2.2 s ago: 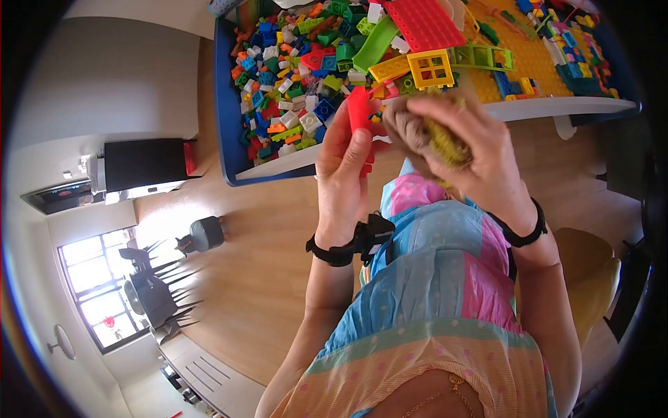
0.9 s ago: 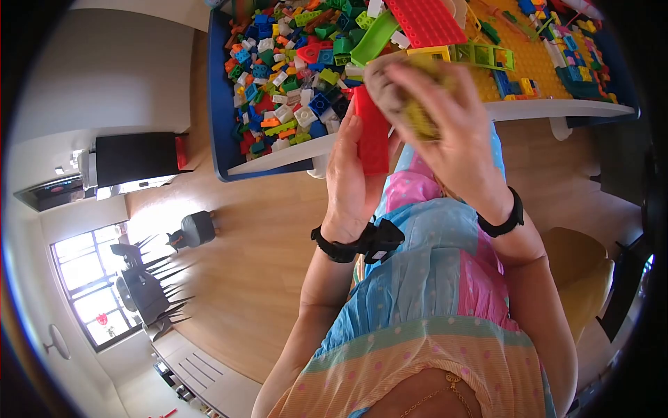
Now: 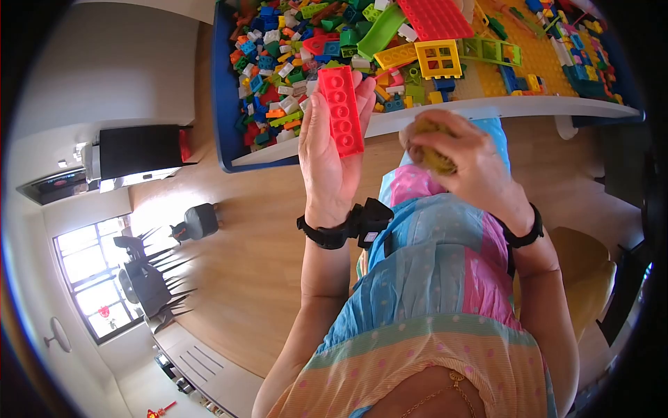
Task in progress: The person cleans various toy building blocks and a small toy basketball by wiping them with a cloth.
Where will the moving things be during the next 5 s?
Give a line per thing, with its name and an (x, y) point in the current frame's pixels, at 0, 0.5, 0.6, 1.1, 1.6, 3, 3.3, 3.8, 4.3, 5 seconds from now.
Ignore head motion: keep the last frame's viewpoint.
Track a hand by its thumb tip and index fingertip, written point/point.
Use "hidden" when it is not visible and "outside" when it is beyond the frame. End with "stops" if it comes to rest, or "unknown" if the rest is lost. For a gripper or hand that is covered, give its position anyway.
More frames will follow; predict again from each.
long red toy brick: (341, 111) (362, 122) (367, 98) (397, 117) (375, 107) (324, 49) stops
yellow and grey cloth: (430, 146) (391, 116) (391, 134) (423, 99) (383, 165) (395, 108) (393, 107) (392, 106) (388, 105) (426, 79)
red toy roof plate: (268, 96) (268, 96) (268, 96) (268, 96) (268, 96) (268, 96) (263, 103) (267, 99) (250, 104) (263, 78)
left hand: (313, 95)/(343, 74) (350, 105)/(363, 81) (352, 105)/(368, 85) (366, 95)/(381, 75) (324, 91)/(340, 76) (254, 110)/(258, 106) (258, 109)/(254, 97) (266, 111)/(258, 93) (248, 106)/(239, 98) (241, 96)/(256, 73)
right hand: (430, 168)/(418, 139) (395, 138)/(385, 94) (393, 156)/(384, 121) (419, 128)/(419, 72) (392, 175)/(369, 145) (401, 124)/(383, 88) (399, 124)/(383, 87) (400, 123)/(384, 86) (399, 122)/(380, 84) (454, 44)/(446, 35)

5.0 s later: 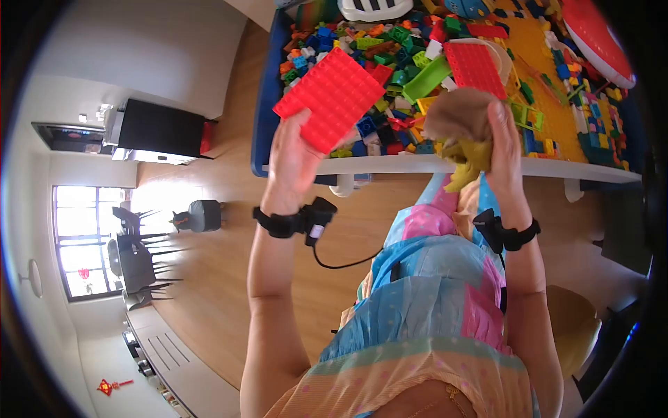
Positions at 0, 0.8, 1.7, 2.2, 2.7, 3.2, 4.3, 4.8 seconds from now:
yellow and grey cloth: (461, 133) (404, 167) (436, 134) (408, 180) (486, 128) (493, 146) (461, 141) (474, 166)
red toy roof plate: (330, 100) (435, 140) (451, 154) (467, 138) (461, 167) (473, 161) (456, 187) (451, 168)
left hand: (305, 110)/(320, 93) (369, 140)/(406, 134) (378, 145)/(410, 127) (364, 144)/(407, 129) (373, 158)/(404, 136) (371, 150)/(419, 131) (391, 165)/(421, 139) (361, 151)/(408, 128)
right hand: (491, 108)/(485, 98) (396, 199)/(399, 172) (433, 157)/(438, 134) (404, 217)/(404, 193) (487, 127)/(494, 110) (503, 162)/(510, 134) (458, 158)/(466, 125) (468, 168)/(481, 144)

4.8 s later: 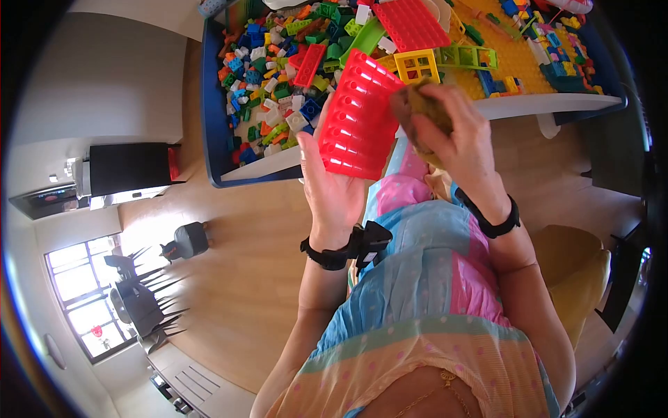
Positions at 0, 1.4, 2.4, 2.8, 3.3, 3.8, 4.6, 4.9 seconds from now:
yellow and grey cloth: (423, 117) (383, 130) (453, 117) (461, 132) (435, 100) (423, 164) (407, 177) (436, 106)
red toy roof plate: (360, 117) (397, 121) (363, 111) (405, 123) (390, 141) (342, 118) (330, 113) (345, 110)
left hand: (286, 134)/(338, 96) (391, 163)/(388, 152) (333, 136)/(333, 106) (352, 160)/(371, 117) (360, 136)/(363, 117) (310, 120)/(329, 106) (298, 116)/(307, 95) (328, 122)/(321, 97)
right hand: (417, 121)/(424, 91) (384, 172)/(374, 149) (482, 80)/(466, 73) (448, 92)/(446, 74) (440, 98)/(440, 64) (427, 184)/(416, 150) (406, 169)/(401, 147) (434, 121)/(440, 84)

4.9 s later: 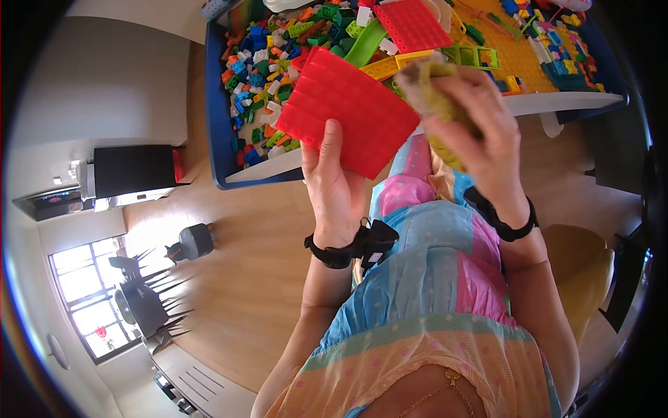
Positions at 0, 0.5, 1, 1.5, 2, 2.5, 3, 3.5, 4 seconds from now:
yellow and grey cloth: (436, 107) (418, 130) (386, 92) (393, 98) (386, 132) (357, 119) (417, 157) (431, 156) (413, 164)
red toy roof plate: (347, 112) (337, 110) (350, 119) (349, 112) (322, 106) (351, 96) (337, 108) (384, 140) (355, 145)
left hand: (329, 124)/(323, 99) (328, 127)/(311, 107) (366, 139)/(342, 107) (326, 130)/(335, 103) (274, 137)/(297, 100) (314, 138)/(349, 106) (270, 142)/(302, 95) (341, 125)/(330, 95) (286, 146)/(328, 98)
right hand: (434, 122)/(439, 85) (422, 153)/(415, 129) (396, 117)/(387, 84) (398, 125)/(389, 91) (390, 157)/(381, 137) (358, 151)/(346, 120) (416, 157)/(411, 137) (405, 168)/(409, 124) (407, 171)/(405, 127)

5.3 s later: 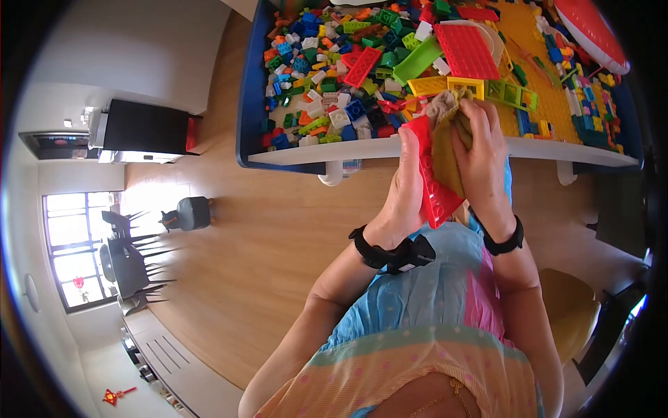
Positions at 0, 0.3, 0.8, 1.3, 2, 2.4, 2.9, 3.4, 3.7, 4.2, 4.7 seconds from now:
yellow and grey cloth: (449, 141) (408, 156) (406, 144) (411, 131) (453, 138) (499, 130) (510, 146) (488, 162) (463, 151) (472, 153) (445, 125)
red toy roof plate: (430, 176) (397, 123) (382, 152) (380, 149) (428, 162) (430, 124) (461, 136) (473, 127) (489, 121) (462, 100) (433, 56)
left hand: (393, 126)/(442, 112) (350, 121)/(405, 102) (344, 124)/(387, 99) (339, 121)/(390, 100) (414, 132)/(435, 119) (391, 114)/(395, 95) (436, 146)/(445, 124) (399, 131)/(427, 119) (415, 169)/(435, 140) (420, 135)/(430, 113) (413, 134)/(381, 93)
right hand: (449, 129)/(457, 99) (408, 186)/(410, 153) (411, 146)/(410, 118) (418, 125)/(414, 96) (458, 112)/(457, 83) (504, 115)/(483, 90) (509, 145)/(509, 87) (502, 149)/(496, 95) (510, 147)/(504, 96) (497, 129)/(504, 86) (463, 96)/(480, 69)

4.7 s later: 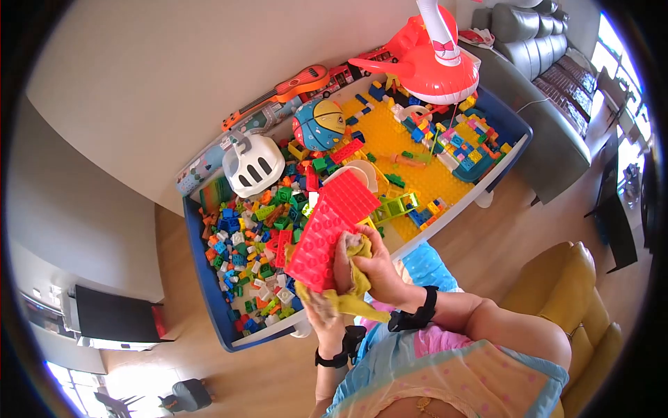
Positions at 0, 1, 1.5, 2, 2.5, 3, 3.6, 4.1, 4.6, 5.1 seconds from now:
yellow and grey cloth: (350, 280) (284, 282) (307, 266) (286, 283) (302, 290) (298, 288) (304, 285) (317, 284) (283, 293) (323, 280)
red toy roof plate: (322, 242) (351, 200) (329, 257) (318, 268) (312, 269) (316, 273) (316, 270) (328, 270) (325, 231) (311, 241)
left hand: (334, 295)/(303, 279) (271, 290)/(272, 268) (302, 260)/(285, 251) (259, 278)/(262, 261) (294, 280)/(282, 264) (273, 280)/(276, 268) (315, 282)/(282, 262) (296, 274)/(291, 272) (248, 296)/(257, 274) (314, 266)/(303, 262)
right hand: (350, 259)/(355, 228) (361, 231)/(357, 213) (347, 290)/(334, 271) (343, 285)/(335, 275) (341, 271)/(314, 268) (343, 268)/(329, 244) (340, 276)/(327, 255) (348, 269)/(335, 251) (362, 236)/(358, 214) (343, 272)/(337, 250)

